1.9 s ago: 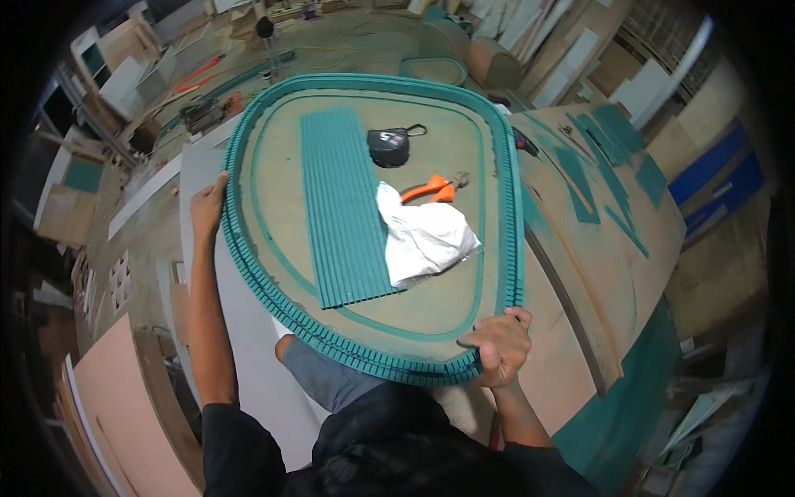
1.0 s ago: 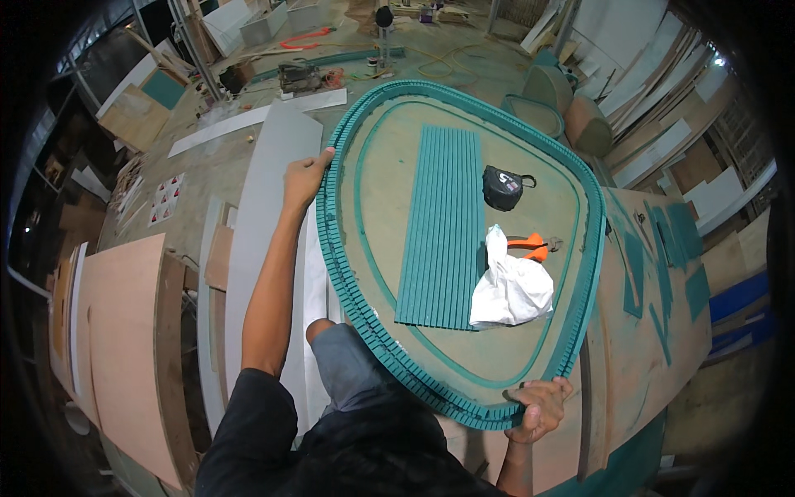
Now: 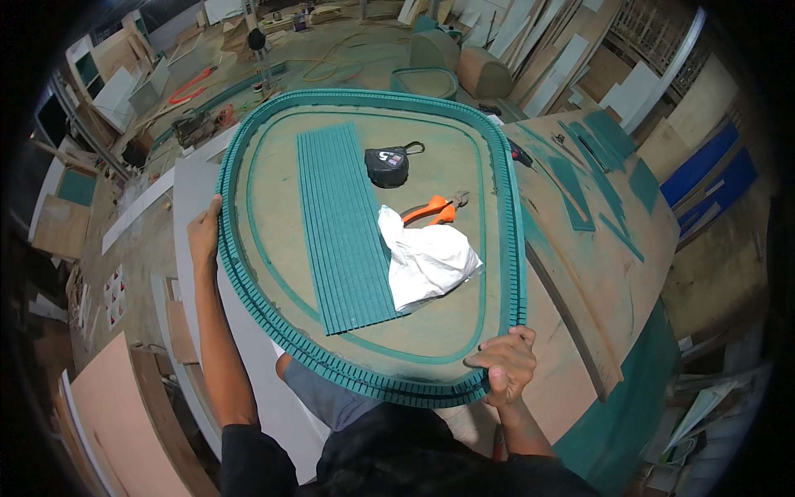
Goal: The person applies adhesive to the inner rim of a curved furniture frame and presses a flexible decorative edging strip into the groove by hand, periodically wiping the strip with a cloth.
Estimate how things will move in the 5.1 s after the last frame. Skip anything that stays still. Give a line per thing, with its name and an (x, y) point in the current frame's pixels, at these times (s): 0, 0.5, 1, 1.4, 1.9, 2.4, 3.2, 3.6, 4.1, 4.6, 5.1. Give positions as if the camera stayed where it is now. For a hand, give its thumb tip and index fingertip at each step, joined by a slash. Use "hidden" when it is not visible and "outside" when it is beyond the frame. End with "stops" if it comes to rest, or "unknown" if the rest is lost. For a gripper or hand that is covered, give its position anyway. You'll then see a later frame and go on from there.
left hand: (218, 196)/(225, 216) (215, 195)/(221, 220) (214, 195)/(220, 220) (213, 196)/(220, 221) (210, 195)/(219, 213) (210, 195)/(217, 210) (209, 193)/(211, 212) (212, 194)/(211, 215) (217, 194)/(219, 218) (220, 198)/(223, 221) (220, 201)/(228, 200)

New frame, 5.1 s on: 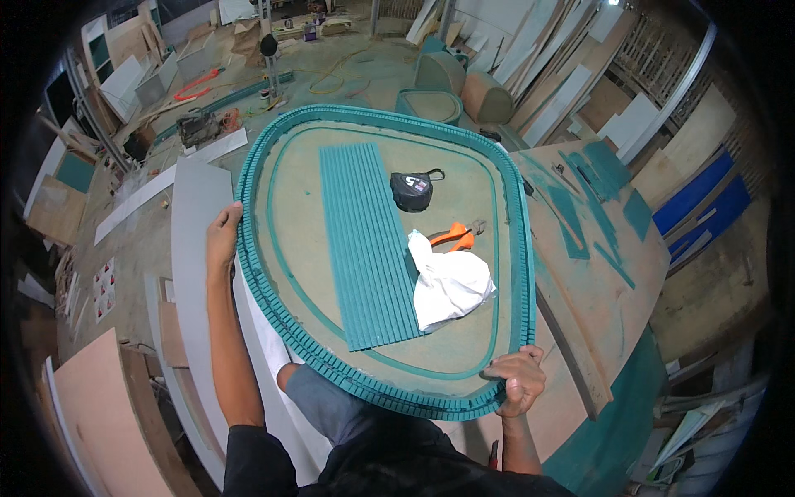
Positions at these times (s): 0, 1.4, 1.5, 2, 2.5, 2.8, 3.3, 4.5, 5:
left hand: (239, 205)/(246, 206) (232, 204)/(243, 208) (230, 204)/(243, 207) (223, 205)/(236, 206) (230, 205)/(245, 210) (230, 208)/(244, 213) (238, 207)/(246, 211) stops
right hand: (512, 378)/(492, 376) (506, 380)/(490, 379) (502, 381)/(490, 379) (493, 387)/(483, 382) (504, 383)/(489, 381) (501, 379)/(487, 378) (509, 378)/(489, 377) stops

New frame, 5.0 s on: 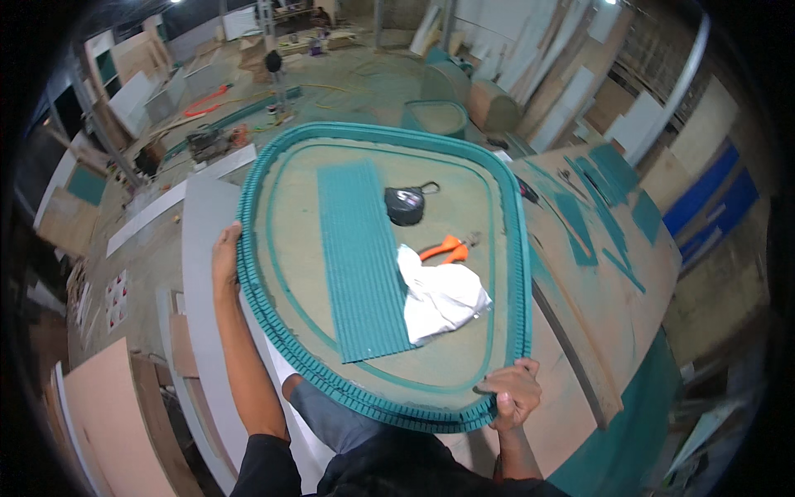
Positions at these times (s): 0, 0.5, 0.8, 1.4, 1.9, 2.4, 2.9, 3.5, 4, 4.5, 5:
left hand: (237, 224)/(246, 226) (231, 225)/(242, 225) (234, 224)/(244, 224) (220, 212)/(228, 217) (196, 211)/(198, 208) (425, 395)/(429, 382) (453, 413)/(457, 409) (477, 408)/(474, 399) (479, 409)/(486, 391) (499, 391)/(488, 380) (502, 395)/(516, 332)
right hand: (504, 389)/(486, 387) (499, 392)/(481, 389) (500, 391)/(482, 387) (492, 395)/(481, 389) (481, 420)/(483, 405) (481, 417)/(489, 405) (490, 407)/(485, 404) (547, 342)/(540, 331) (496, 269)/(505, 238) (501, 276)/(506, 245) (505, 280)/(509, 248)

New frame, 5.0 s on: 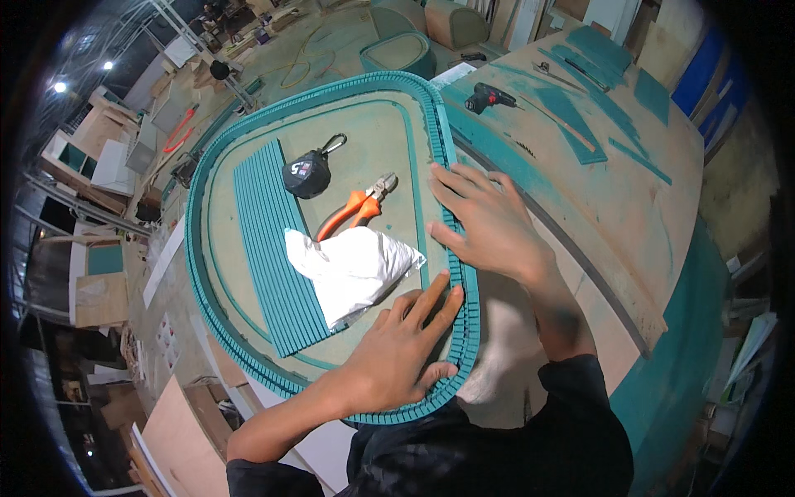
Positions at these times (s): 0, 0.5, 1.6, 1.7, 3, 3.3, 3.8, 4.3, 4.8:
small dark nail: (525, 149) (525, 149) (525, 149) (525, 149) (525, 149) (507, 137) (493, 121) (461, 89) (449, 151)
left hand: (457, 372)/(462, 290) (456, 374)/(462, 295) (445, 376)/(457, 301) (447, 372)/(456, 300) (431, 171)/(427, 176) (433, 174)/(427, 177) (432, 173)/(427, 179) (436, 175)/(429, 179) (443, 169)/(436, 181)
right hand: (445, 220)/(442, 179) (447, 224)/(442, 180) (436, 222)/(439, 175) (434, 221)/(438, 176) (538, 133)/(535, 133) (514, 134)/(515, 129) (511, 131)/(515, 132) (471, 95)/(465, 90) (452, 147)/(450, 144)

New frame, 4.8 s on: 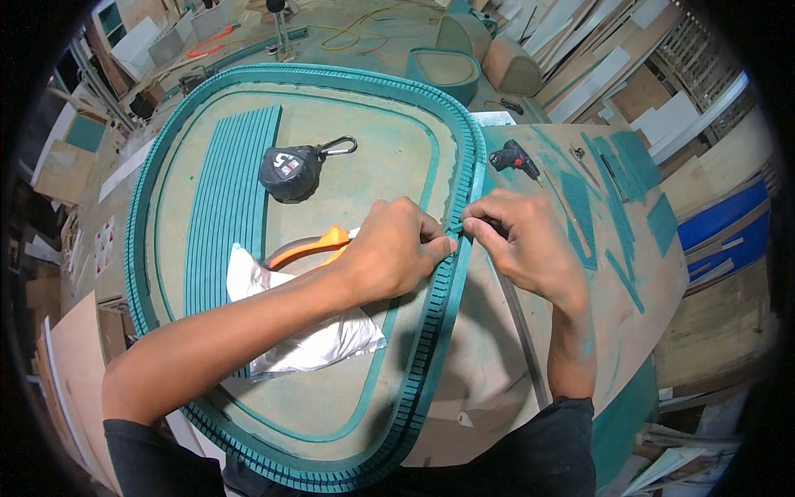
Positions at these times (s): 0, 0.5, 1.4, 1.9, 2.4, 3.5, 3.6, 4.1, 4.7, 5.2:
left hand: (450, 246)/(434, 252) (452, 243)/(438, 243) (426, 187)/(408, 183) (436, 138)/(416, 141) (422, 114)/(410, 117) (379, 140)/(375, 140) (369, 148)/(366, 147) (409, 209)/(411, 204) (230, 437)/(244, 413) (212, 397)/(218, 395)
right hand: (473, 227)/(471, 221) (474, 229)/(471, 219) (353, 442)/(376, 428) (364, 443)/(385, 430) (365, 434)/(388, 426) (360, 434)/(386, 424) (360, 436)/(385, 425) (366, 440)/(390, 433) (375, 438)/(398, 432) (369, 435)/(402, 433)

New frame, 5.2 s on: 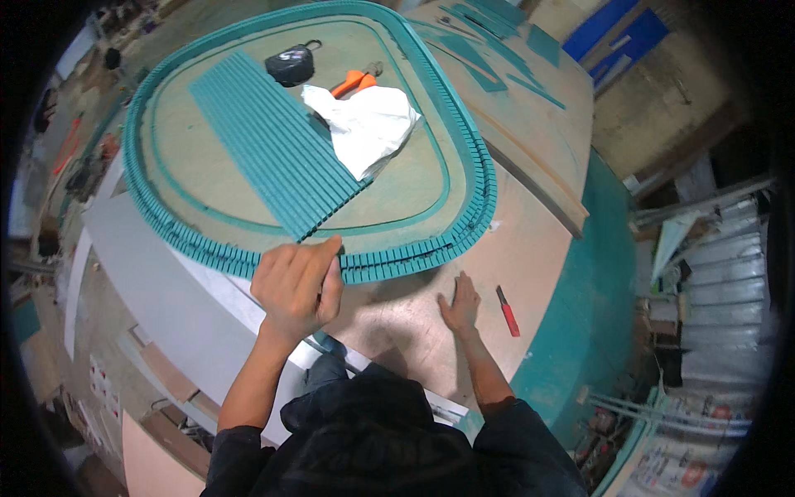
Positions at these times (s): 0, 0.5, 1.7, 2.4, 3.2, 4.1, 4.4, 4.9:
left hand: (324, 259)/(331, 240) (339, 285)/(345, 257) (463, 204)/(452, 203) (467, 216)/(456, 214) (465, 215)/(458, 206) (459, 203)/(457, 208) (454, 205)/(459, 204) (466, 213)/(447, 219)
right hand: (434, 298)/(456, 277) (427, 314)/(435, 283) (420, 310)/(444, 275) (419, 312)/(445, 282) stops

